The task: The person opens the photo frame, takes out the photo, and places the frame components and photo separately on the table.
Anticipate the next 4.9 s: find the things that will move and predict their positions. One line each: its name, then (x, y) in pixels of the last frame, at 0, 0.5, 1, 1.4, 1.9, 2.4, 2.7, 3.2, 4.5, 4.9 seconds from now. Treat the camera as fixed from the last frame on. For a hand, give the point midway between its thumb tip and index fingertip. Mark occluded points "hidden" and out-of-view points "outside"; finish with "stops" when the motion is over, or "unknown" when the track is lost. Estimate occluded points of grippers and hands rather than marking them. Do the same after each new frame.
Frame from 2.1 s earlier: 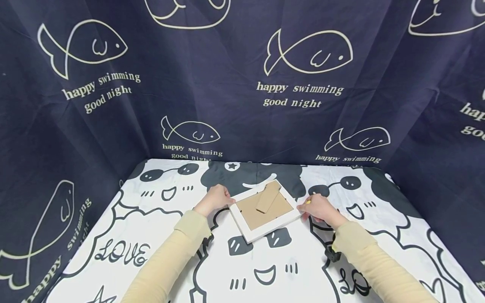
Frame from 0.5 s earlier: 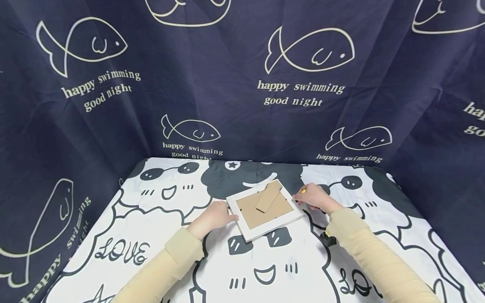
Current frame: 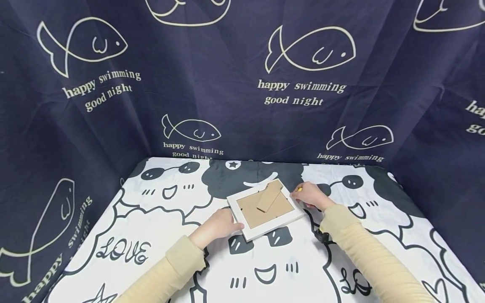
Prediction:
black and yellow screwdriver: (304, 194) (303, 193) (302, 193) (303, 195) (305, 197) (308, 201) (309, 204) (311, 208) (311, 215) (311, 217)
left hand: (243, 228) (247, 229) (248, 228) (249, 219) (245, 219) (242, 216) (241, 214) (242, 210) (242, 203) (243, 202)
right hand: (298, 196) (298, 197) (298, 196) (298, 196) (300, 201) (303, 206) (304, 210) (305, 215) (303, 224) (304, 225)

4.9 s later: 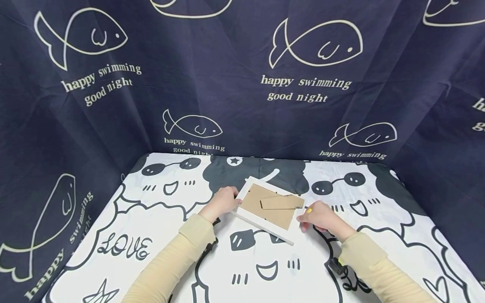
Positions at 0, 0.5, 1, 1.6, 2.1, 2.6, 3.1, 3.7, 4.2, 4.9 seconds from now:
black and yellow screwdriver: (313, 215) (317, 211) (340, 209) (328, 192) (314, 193) (299, 194) (290, 194) (287, 192) (281, 185) (261, 172)
left hand: (244, 199) (244, 207) stops
right hand: (306, 223) (310, 215) (322, 184) (352, 185) (349, 192) (330, 193) (321, 193) (316, 191) (305, 179) (271, 157)

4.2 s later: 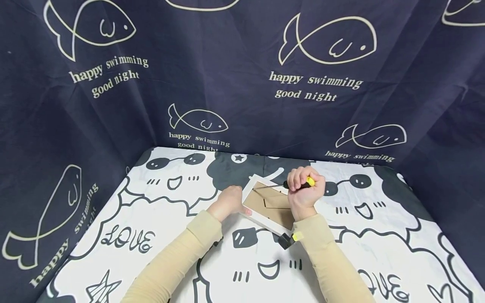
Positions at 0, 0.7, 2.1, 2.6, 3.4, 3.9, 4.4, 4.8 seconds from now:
black and yellow screwdriver: (286, 184) (267, 170) (263, 165) (257, 156) (258, 159) (267, 169) (282, 171) (314, 170)
right hand: (312, 180) (278, 155) (273, 145) (263, 134) (264, 136) (279, 149) (304, 156) (335, 157)

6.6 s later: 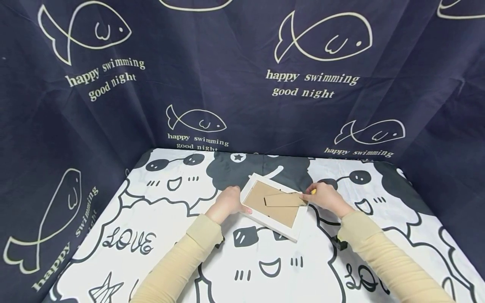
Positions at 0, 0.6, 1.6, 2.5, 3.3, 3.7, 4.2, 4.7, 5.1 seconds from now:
black and yellow screwdriver: (317, 195) (318, 198) (318, 199) (317, 199) (321, 202) (323, 204) (321, 210) (322, 217) (332, 233)
left hand: (249, 204) (249, 204) (243, 206) (242, 208) (240, 202) (240, 199) (240, 195) (240, 190) (241, 186)
right hand: (309, 196) (310, 199) (309, 199) (310, 198) (312, 204) (313, 209) (313, 215) (311, 221) (310, 225)

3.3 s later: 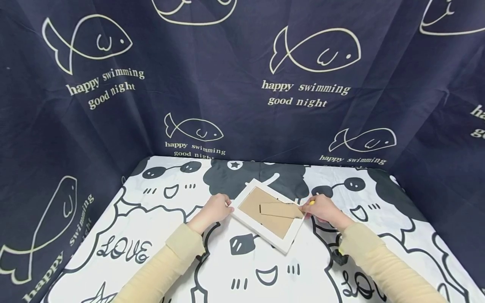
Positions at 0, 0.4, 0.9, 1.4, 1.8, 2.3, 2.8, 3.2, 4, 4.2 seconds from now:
black and yellow screwdriver: (316, 208) (318, 210) (317, 215) (318, 223) (327, 238) (327, 239) (326, 237) (310, 218) (302, 210) (302, 211)
left hand: (236, 208) (237, 205) (236, 201) (237, 197) (238, 193) (239, 192) (237, 192) (236, 198) (245, 221) (246, 222)
right hand: (307, 210) (309, 214) (308, 221) (306, 227) (305, 231) (303, 231) (303, 230) (302, 223) (294, 215) (293, 215)

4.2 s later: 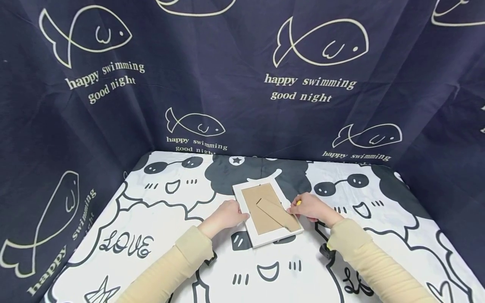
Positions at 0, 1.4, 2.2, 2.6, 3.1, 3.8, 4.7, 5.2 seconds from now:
black and yellow screwdriver: (304, 208) (301, 210) (298, 212) (298, 214) (314, 200) (340, 194) (350, 190) (351, 195)
left hand: (248, 219) (244, 212) stops
right hand: (295, 212) (294, 215) (291, 220) (291, 220) (303, 200) (326, 175) (347, 176) (351, 181)

